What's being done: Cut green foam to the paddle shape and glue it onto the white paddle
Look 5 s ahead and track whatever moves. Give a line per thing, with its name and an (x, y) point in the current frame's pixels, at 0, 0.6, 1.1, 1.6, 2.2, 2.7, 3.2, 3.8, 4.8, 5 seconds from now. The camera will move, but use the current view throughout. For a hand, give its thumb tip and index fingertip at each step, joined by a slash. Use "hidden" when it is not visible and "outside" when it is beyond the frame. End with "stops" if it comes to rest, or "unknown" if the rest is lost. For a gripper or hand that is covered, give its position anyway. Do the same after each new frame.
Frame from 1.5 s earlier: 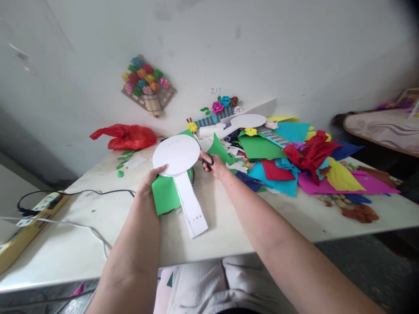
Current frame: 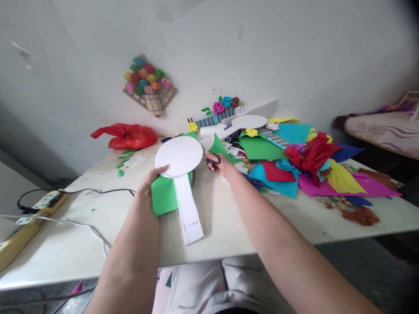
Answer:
white paddle with green foam backing: (178, 167) (179, 167) (179, 167) (179, 165) (188, 163) (192, 146) (194, 149) (176, 152) stops
black-handled scissors: (211, 160) (210, 160) (210, 160) (210, 159) (211, 158) (205, 155) (207, 156) (201, 160) stops
left hand: (169, 169)/(173, 165) (170, 170)/(175, 166) (170, 170)/(174, 166) (162, 162)/(171, 159) (160, 158)/(160, 154) (187, 142)/(190, 150) (196, 154)/(204, 159) (183, 154)/(188, 152) stops

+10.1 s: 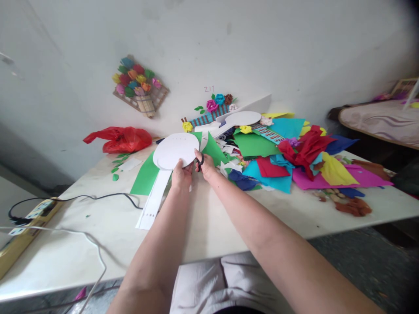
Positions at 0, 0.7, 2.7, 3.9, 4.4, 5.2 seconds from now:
right hand: (195, 148)/(197, 159) (192, 150)/(195, 160) (191, 151)/(195, 161) stops

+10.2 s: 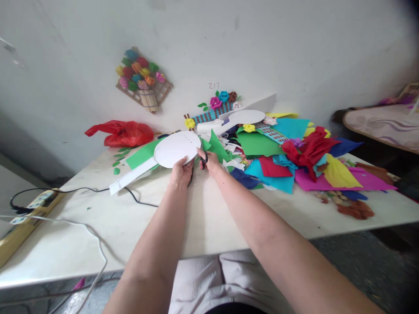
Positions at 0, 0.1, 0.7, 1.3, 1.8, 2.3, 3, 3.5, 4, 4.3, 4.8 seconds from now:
right hand: (197, 147)/(199, 157) (196, 147)/(199, 157) (192, 150)/(199, 158) (190, 151)/(197, 160) (193, 149)/(197, 158) (191, 151)/(197, 160) (193, 149)/(199, 158) (194, 148)/(199, 157) (191, 150)/(197, 159) stops

